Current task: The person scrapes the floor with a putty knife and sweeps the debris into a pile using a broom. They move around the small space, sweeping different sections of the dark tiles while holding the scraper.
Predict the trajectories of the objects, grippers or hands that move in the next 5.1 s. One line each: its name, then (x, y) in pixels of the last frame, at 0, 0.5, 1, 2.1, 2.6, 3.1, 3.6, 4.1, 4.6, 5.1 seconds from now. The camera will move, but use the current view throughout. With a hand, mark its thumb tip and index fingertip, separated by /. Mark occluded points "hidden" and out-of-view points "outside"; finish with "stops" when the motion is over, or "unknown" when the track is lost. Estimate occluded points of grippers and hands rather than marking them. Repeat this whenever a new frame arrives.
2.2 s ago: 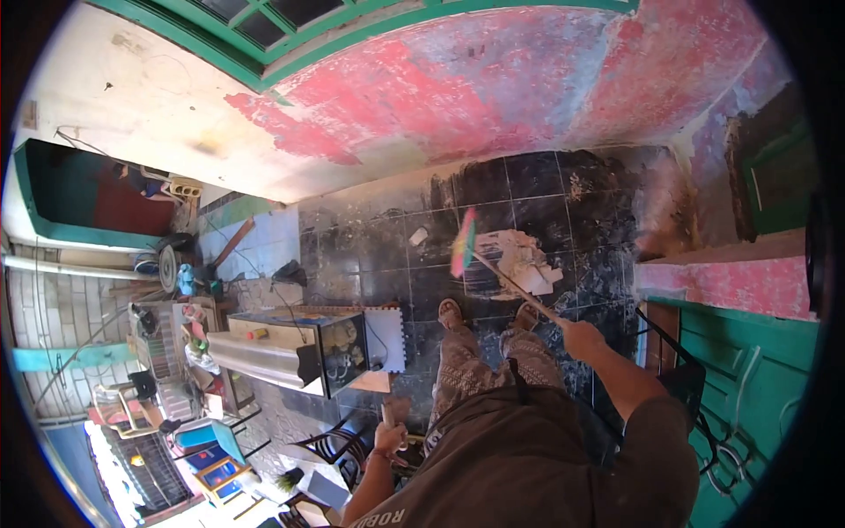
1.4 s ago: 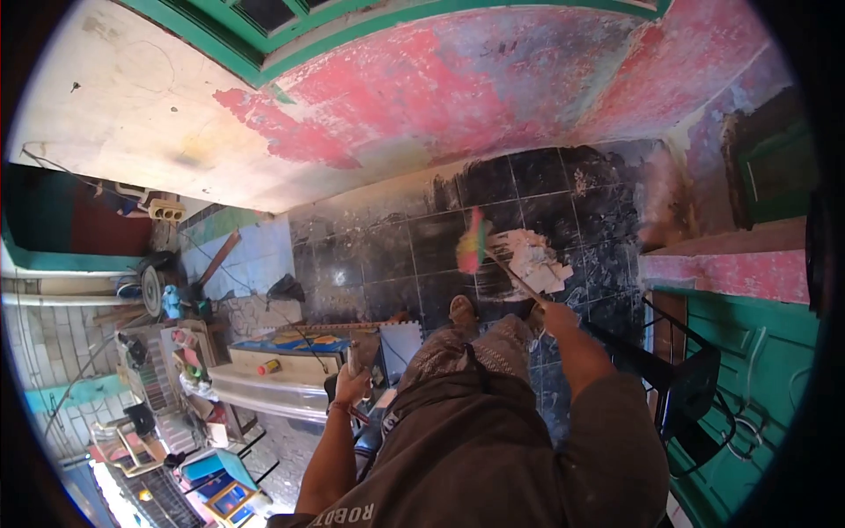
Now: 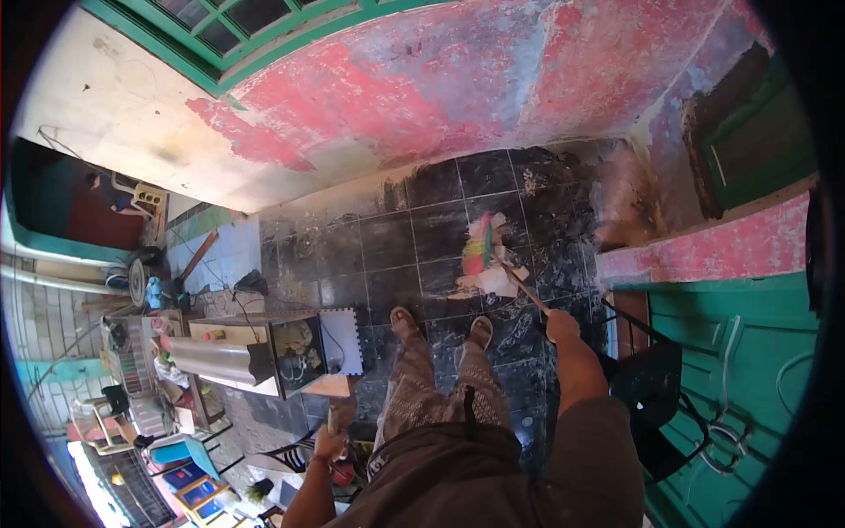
broom with green and pink head and wooden handle: (511, 275) (524, 280) (459, 358) (582, 248) (572, 243) (508, 236) (600, 208) (625, 202) (591, 184) (617, 184)
putty knife: (338, 418) (354, 426) (402, 480) (398, 407) (385, 379) (350, 272) (405, 329) (425, 278) (433, 297) (427, 264)
left hand: (345, 430)/(344, 438) (365, 440)/(361, 443) (411, 493)/(409, 496) (406, 422)/(403, 426) (392, 393)/(391, 399) (359, 297)/(352, 297) (413, 345)/(410, 347) (434, 299)/(428, 299) (444, 310)/(438, 314) (437, 289)/(433, 294)
right hand: (554, 325)/(555, 319) (571, 331)/(571, 328) (510, 378)/(513, 376) (631, 280)/(632, 284) (619, 304)/(617, 301) (552, 281)/(552, 284) (641, 248)/(641, 252) (658, 242)/(657, 244) (627, 240)/(625, 239) (644, 217)/(642, 220)

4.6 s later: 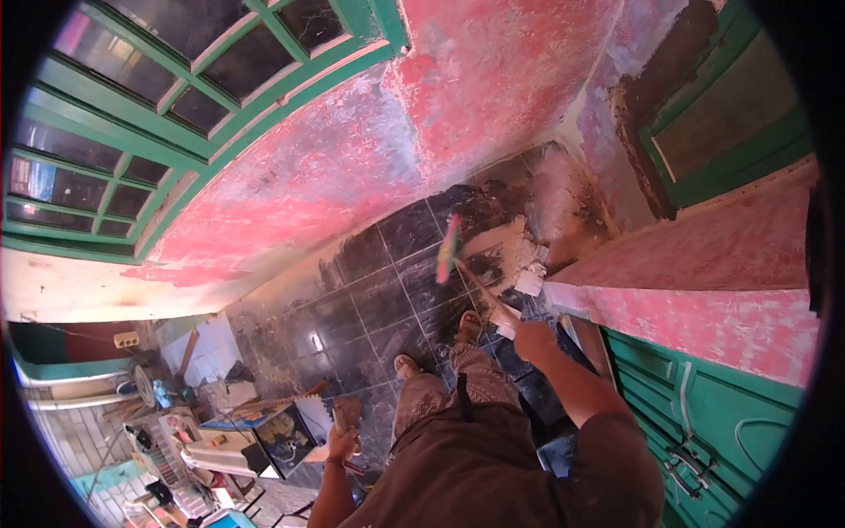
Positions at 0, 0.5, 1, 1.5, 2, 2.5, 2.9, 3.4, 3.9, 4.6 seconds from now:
broom with green and pink head and wooden handle: (475, 280) (525, 245) (504, 241) (534, 243) (447, 368) (470, 340) (530, 253) (528, 257) (474, 278) (497, 258)
putty knife: (345, 417) (325, 403) (336, 410) (304, 315) (327, 213) (360, 191) (367, 173) (400, 154) (387, 183) (373, 194)
left hand: (355, 427)/(352, 429) (337, 422)/(336, 425) (345, 422)/(344, 426) (304, 330)/(301, 331) (316, 228)/(314, 226) (344, 204)/(341, 201) (355, 187)/(351, 184) (385, 164)/(381, 160) (369, 189)/(366, 187) (354, 200)/(350, 199)
right hand: (522, 336)/(523, 331) (560, 277)/(560, 278) (549, 285)/(551, 286) (540, 310)/(543, 313) (387, 421)/(390, 422) (432, 363)/(433, 361) (493, 288)/(496, 289) (484, 296)/(484, 296) (412, 321)/(418, 322) (434, 288)/(444, 291)

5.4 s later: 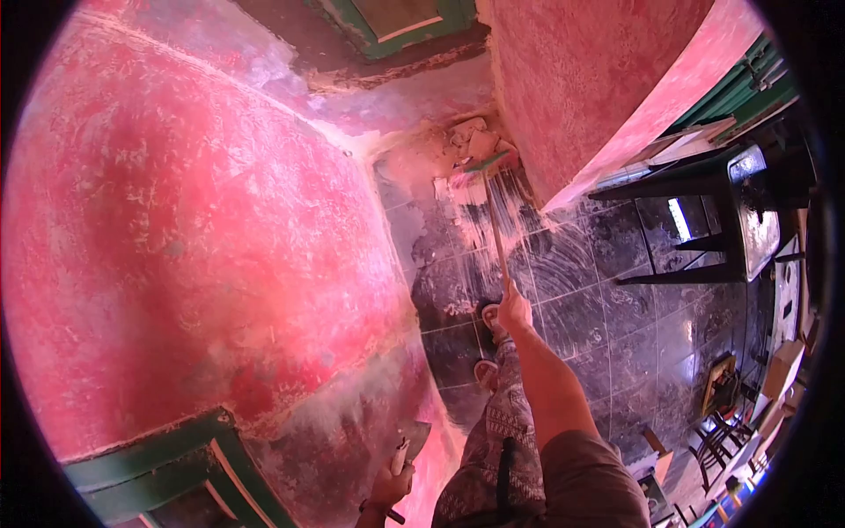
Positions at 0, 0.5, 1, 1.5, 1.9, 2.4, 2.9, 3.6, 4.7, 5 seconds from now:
broom with green and pink head and wooden handle: (494, 218) (503, 251) (483, 247) (521, 307) (516, 296) (518, 301) (495, 238) (483, 229) (511, 258) (505, 246)
putty knife: (409, 444) (409, 447) (420, 446) (412, 451) (421, 447) (409, 464) (409, 464) (408, 466) (396, 479) (408, 475)
left hand: (411, 472)/(407, 468) (416, 471)/(412, 471) (422, 471)/(417, 470) (417, 476)/(412, 476) (423, 473)/(419, 472) (415, 485)/(411, 484) (415, 486)/(410, 485) (413, 483)/(406, 483) (408, 494)/(403, 493) (413, 491)/(409, 493)
right hand: (507, 292)/(513, 281) (528, 358)/(535, 339) (509, 329)/(512, 314) (564, 424)/(567, 403) (548, 385)/(549, 366) (558, 406)/(557, 389) (519, 319)/(519, 300) (500, 296)/(501, 286) (537, 357)/(537, 334) (538, 324)/(536, 309)

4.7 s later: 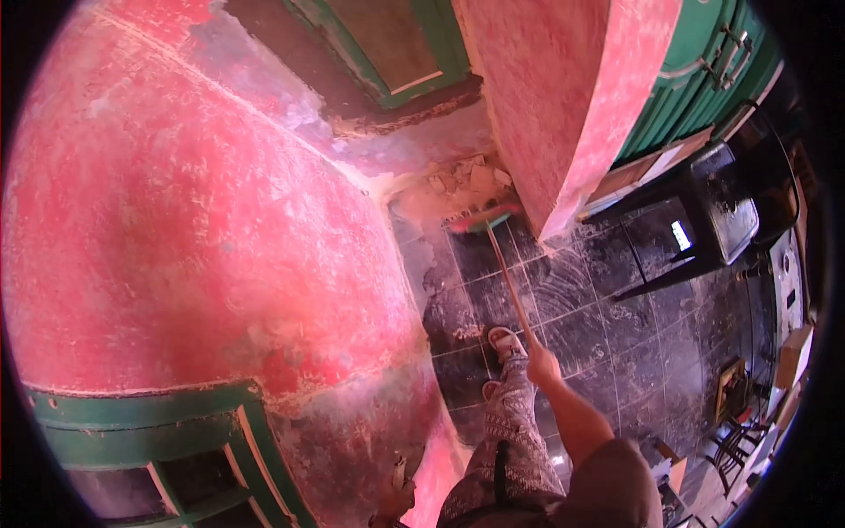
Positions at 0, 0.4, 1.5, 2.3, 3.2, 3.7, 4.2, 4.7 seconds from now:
broom with green and pink head and wooden handle: (504, 269) (499, 261) (476, 290) (473, 454) outside outside outside outside
putty knife: (404, 467) (416, 464) (407, 472) outside outside outside outside outside
left hand: (415, 482)/(411, 482) (420, 480)/(417, 482) (418, 490)/(412, 490) outside outside outside outside outside
right hand: (533, 354)/(531, 335) (532, 326)/(530, 315) (521, 373)/(521, 364) (559, 444)/(564, 434) outside outside outside outside

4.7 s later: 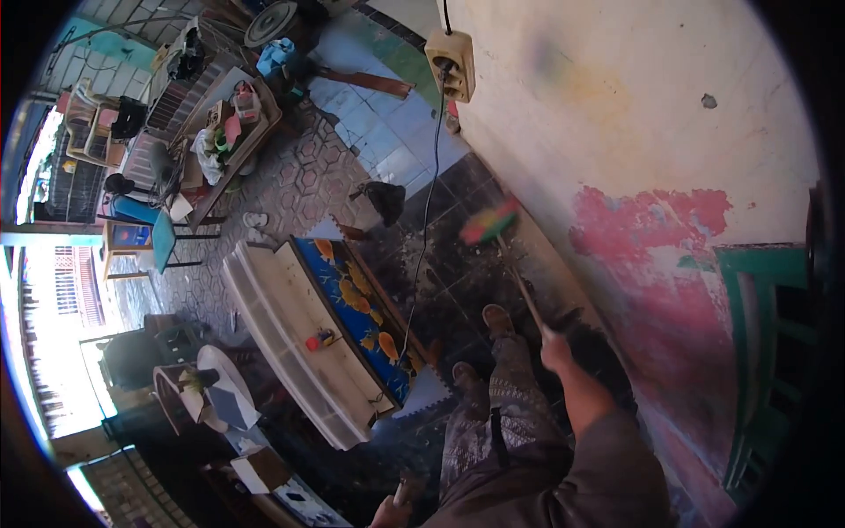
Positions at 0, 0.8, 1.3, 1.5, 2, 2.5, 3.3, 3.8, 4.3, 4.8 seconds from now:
broom with green and pink head and wooden handle: (514, 268) (544, 294) (504, 267) (519, 257) (585, 382) (426, 342) (452, 374) (558, 375) (505, 343) (568, 353)
putty knife: (405, 490) (402, 471) (408, 462) (406, 466) (416, 479) (415, 514) (444, 512) (435, 515) (439, 496) (445, 498)
left hand: (406, 496)/(406, 493) (404, 496)/(402, 493) (414, 483)/(401, 483) (410, 487)/(398, 486) (421, 496)/(409, 495) (423, 524)/(421, 527) (451, 523)/(450, 527) (442, 526)/(441, 527) (447, 508)/(446, 511) (452, 512)/(448, 516)
right hand: (543, 336)/(543, 324) (569, 371)/(571, 354) (549, 355)/(547, 340) (547, 329)/(545, 315) (583, 453)/(590, 436) (479, 380)/(473, 370) (510, 413)/(507, 405) (586, 440)/(587, 432) (547, 414)/(546, 402) (581, 423)/(582, 418)

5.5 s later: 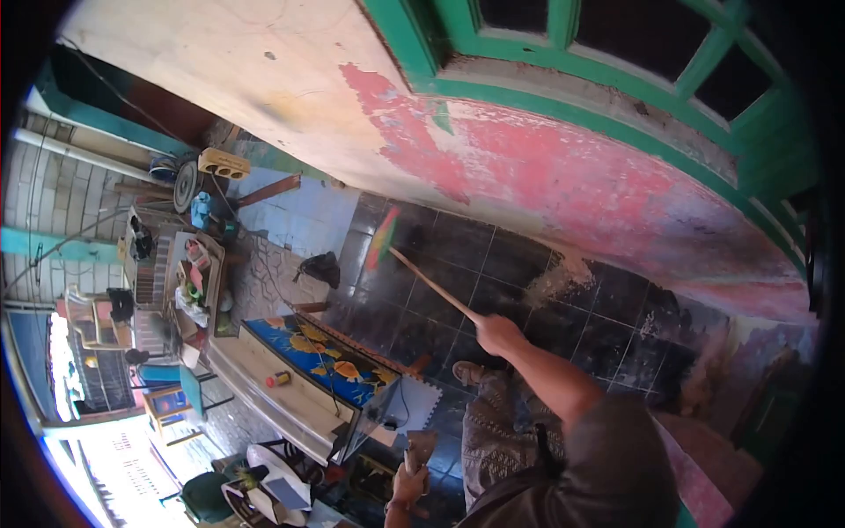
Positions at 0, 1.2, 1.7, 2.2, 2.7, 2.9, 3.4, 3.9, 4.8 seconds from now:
broom with green and pink head and wooden handle: (422, 276) (549, 355) (552, 358) (685, 410) (605, 384) (553, 367) (690, 393) (625, 366) (633, 326)
putty knife: (417, 450) (410, 433) (405, 461) (458, 455) (490, 452) (487, 472) (479, 470) (480, 458) (410, 389)
left hand: (424, 468)/(418, 469) (408, 451)/(406, 449) (411, 481)/(406, 479) (456, 477)/(452, 473) (483, 474)/(479, 472) (485, 492)/(480, 493) (474, 489)/(469, 492) (479, 478)/(475, 481) (414, 406)/(410, 409)
right hand: (488, 329)/(484, 322) (572, 435)/(573, 430) (579, 422)/(577, 412) (667, 461)/(667, 458) (612, 443)/(609, 439) (577, 411)/(572, 407) (679, 442)/(679, 439) (631, 447)/(632, 431) (620, 386)/(619, 382)

